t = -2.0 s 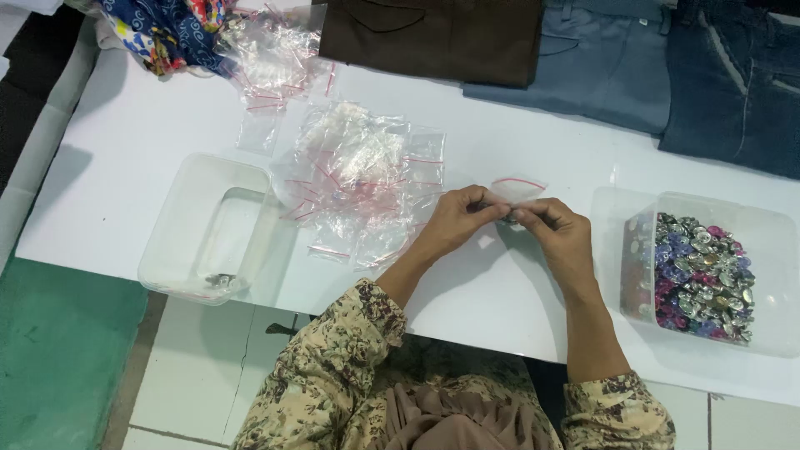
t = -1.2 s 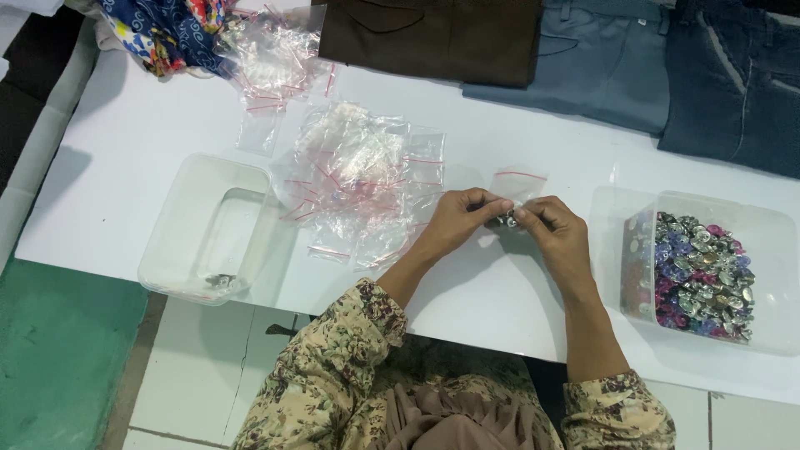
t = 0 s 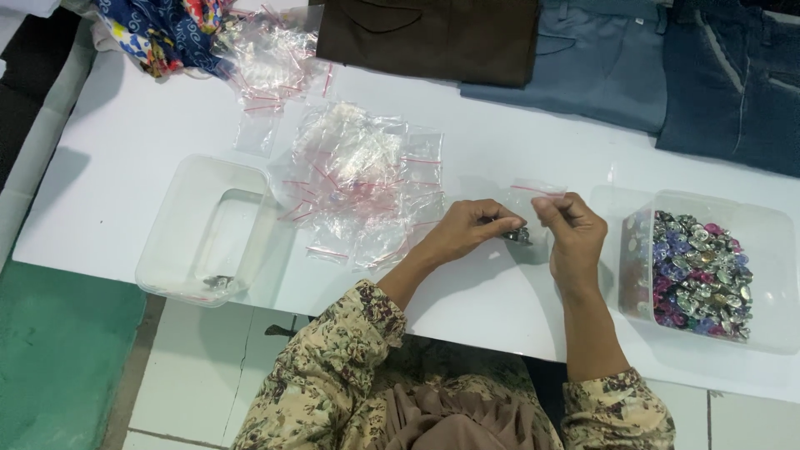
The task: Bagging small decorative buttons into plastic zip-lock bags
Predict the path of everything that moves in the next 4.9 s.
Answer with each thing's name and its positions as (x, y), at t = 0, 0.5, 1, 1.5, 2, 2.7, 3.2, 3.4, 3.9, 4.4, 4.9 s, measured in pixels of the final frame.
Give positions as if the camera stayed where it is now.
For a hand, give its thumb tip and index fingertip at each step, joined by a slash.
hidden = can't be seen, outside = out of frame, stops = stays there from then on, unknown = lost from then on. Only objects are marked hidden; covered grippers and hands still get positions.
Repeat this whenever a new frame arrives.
small zip-lock bag of dark buttons: (530, 216) (517, 217) (489, 219) (293, 259) (203, 250) (196, 270) (192, 283) stops
left hand: (522, 224)/(522, 222) (509, 208)/(509, 201) (480, 216)/(479, 205) (214, 270)/(225, 246) (185, 315)/(181, 305) (168, 310)/(157, 289) (387, 287)/(395, 274) (528, 302)/(541, 294) (669, 264)/(680, 266) (650, 251)/(654, 253) (696, 245)/(698, 246)
right hand: (537, 197)/(539, 208) (532, 199)/(532, 212) (498, 220)/(499, 215) (306, 257)/(305, 251) (189, 258)/(189, 253) (195, 329)/(188, 298) (424, 292)/(413, 277) (567, 316)/(557, 300) (715, 290)/(712, 279) (706, 300)/(700, 288) (726, 288)/(730, 278)

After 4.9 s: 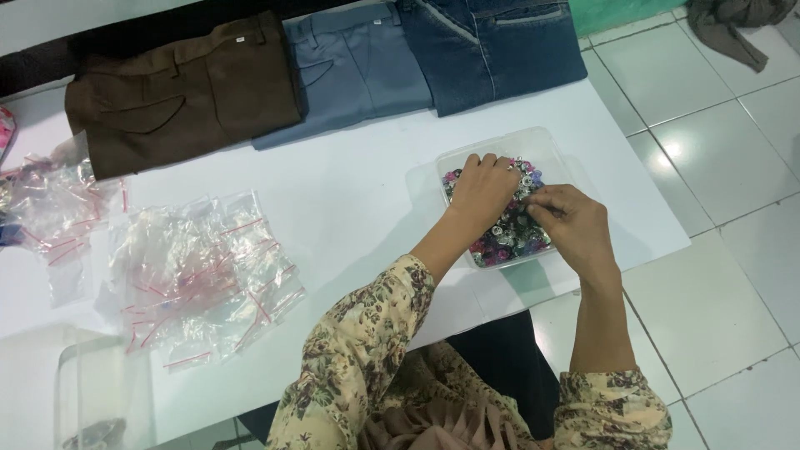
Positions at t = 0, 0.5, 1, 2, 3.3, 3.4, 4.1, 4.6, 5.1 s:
dark shiny button: hidden (468, 192) (356, 245) stops
dark shiny button: hidden (485, 195) (366, 243) stops
dark shiny button: hidden hidden hidden hidden (433, 238) (444, 231) (449, 213) (452, 207) (418, 219)
left hand: (505, 181)/(506, 181) (468, 196)/(470, 187) (359, 249)/(360, 244) (476, 209)/(477, 212) (427, 244)/(436, 238) (438, 235)/(447, 233) (443, 219)/(449, 212) (445, 211)/(451, 204) (414, 223)/(417, 215)
right hand: (529, 208)/(528, 198) (495, 206)/(490, 191) (373, 250)/(360, 243) (495, 221)/(496, 221) (503, 194)/(502, 189) (490, 188)/(488, 183) (489, 199)/(482, 200) (464, 190)/(464, 182) (448, 213)/(453, 205)

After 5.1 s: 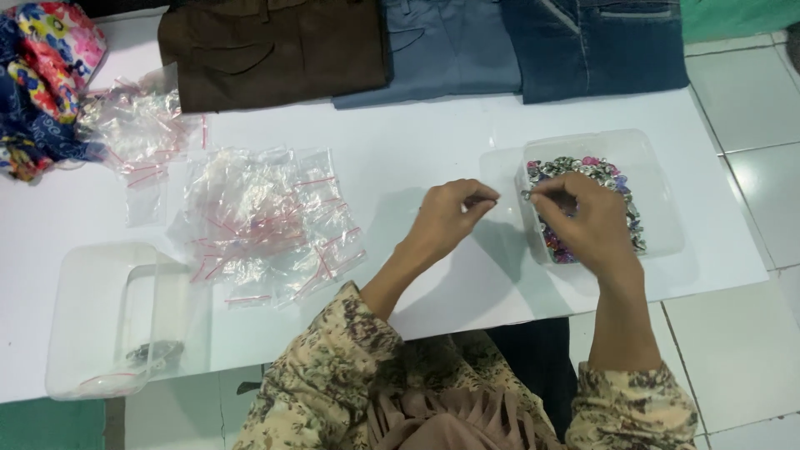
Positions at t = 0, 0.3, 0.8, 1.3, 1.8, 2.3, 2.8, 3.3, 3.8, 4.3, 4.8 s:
dark shiny button: (496, 200) (426, 228) (418, 228) (412, 225) stops
dark shiny button: (526, 195) (448, 233) (431, 231) (426, 232) stops
dark shiny button: hidden hidden hidden hidden hidden hidden (449, 240) (416, 245) stops
dark shiny button: hidden hidden hidden hidden hidden hidden (473, 245) (432, 248) (432, 238) stops
left hand: (492, 203)/(496, 196) (423, 231)/(423, 224) (414, 233)/(418, 222) (515, 220)/(521, 211) (599, 204)/(604, 203) (602, 205)/(602, 192) (448, 241)/(440, 235) (413, 246)/(409, 243) (537, 223)/(539, 216) (567, 203)/(570, 216) (581, 207)/(578, 205)
right hand: (531, 199)/(536, 191) (451, 235)/(450, 231) (438, 236)/(438, 231) (563, 234)/(565, 230) (612, 222)/(621, 222) (609, 211)/(617, 209) (475, 247)/(475, 243) (435, 246)/(433, 241) (570, 233)/(569, 226) (616, 238)/(601, 217) (608, 218)/(601, 212)

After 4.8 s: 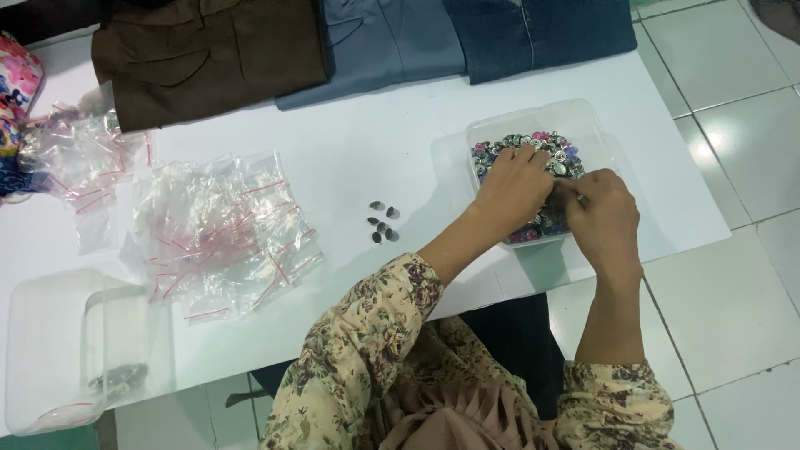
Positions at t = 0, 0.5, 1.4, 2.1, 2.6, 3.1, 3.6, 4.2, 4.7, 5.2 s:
dark shiny button: hidden (523, 181) (374, 202) (371, 196) stops
dark shiny button: hidden (534, 182) (388, 203) (394, 203) stops
left hand: (541, 185)/(537, 183) (518, 188)/(513, 183) (367, 202)/(366, 202) (444, 199)/(449, 190) (533, 203)/(533, 208) (518, 198)/(525, 199) (518, 195)/(522, 195) (529, 184)/(529, 180) (533, 177)/(539, 178) (540, 179)/(539, 178)
right hand: (566, 193)/(560, 188) (537, 187)/(535, 181) (389, 203)/(385, 200) (455, 219)/(447, 212) (551, 212)/(552, 210) (552, 211)/(543, 202) (571, 187)/(572, 184) (583, 183)/(579, 167) stops

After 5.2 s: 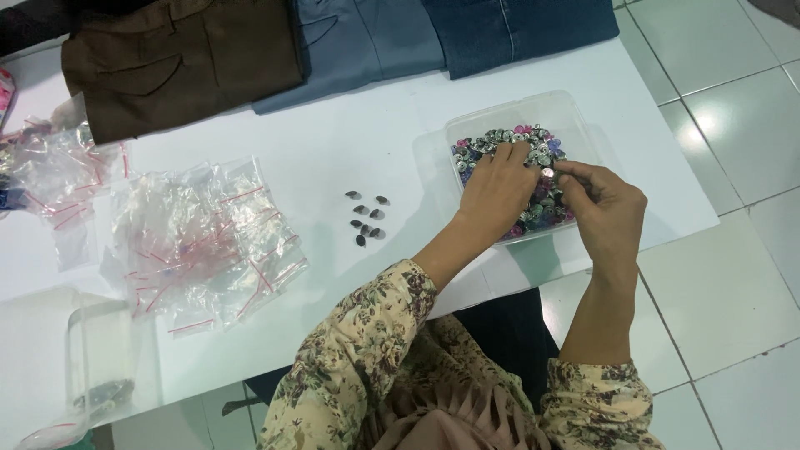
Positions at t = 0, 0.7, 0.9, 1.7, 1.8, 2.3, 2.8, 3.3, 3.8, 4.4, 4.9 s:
small clear zip-lock bag with red seal: hidden hidden hidden hidden (303, 272) (302, 282) (327, 314) (338, 320) (335, 339) (318, 263) (318, 276)
dark shiny button: hidden (413, 236) (369, 260) hidden hidden hidden (339, 277) (339, 277) (339, 277) (359, 254) hidden
dark shiny button: (559, 171) (466, 228) (399, 255) hidden hidden hidden (351, 268) (351, 268) (351, 268) (366, 249) hidden
left hand: (526, 175)/(525, 175) (412, 230)/(419, 226) (371, 257)/(376, 248) (303, 291)/(299, 283) (273, 304)/(269, 296) (273, 318)/(254, 301) (332, 325)/(319, 331) (350, 320)/(336, 332) (356, 358)/(352, 312) (342, 274)/(321, 234) (342, 289)/(322, 248)
right hand: (565, 180)/(560, 168) (475, 225)/(472, 214) (413, 250)/(406, 241) (327, 273)/(320, 264) (303, 292)/(302, 275) (314, 299)/(318, 292) (347, 321)/(339, 315) (339, 351)/(338, 340) (352, 354)/(354, 348) (369, 254)/(371, 238) (363, 255)/(359, 247)

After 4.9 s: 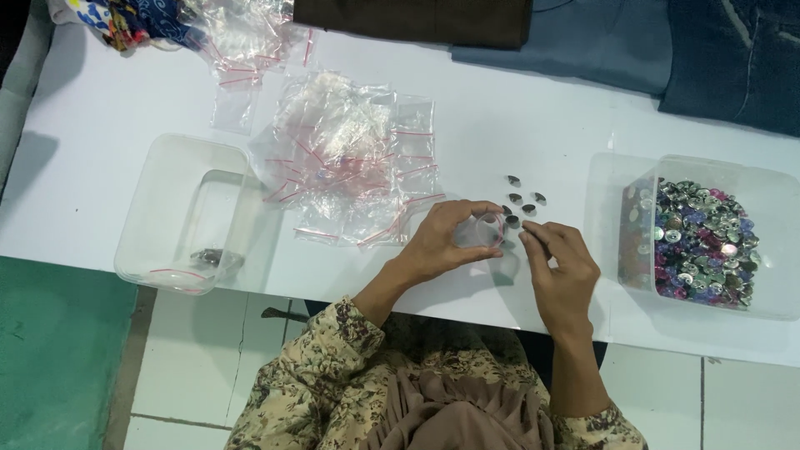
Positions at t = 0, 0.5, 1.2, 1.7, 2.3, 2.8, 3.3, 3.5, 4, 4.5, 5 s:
right hand: (527, 232)/(526, 222) (509, 239)/(508, 225) (515, 236)/(517, 220) (500, 247)/(501, 239) (520, 241)/(515, 227) (514, 239)/(509, 222) (513, 221)/(519, 202) (508, 226)/(506, 217) (522, 234)/(519, 225) (513, 241)/(512, 229) (510, 240)/(506, 225)

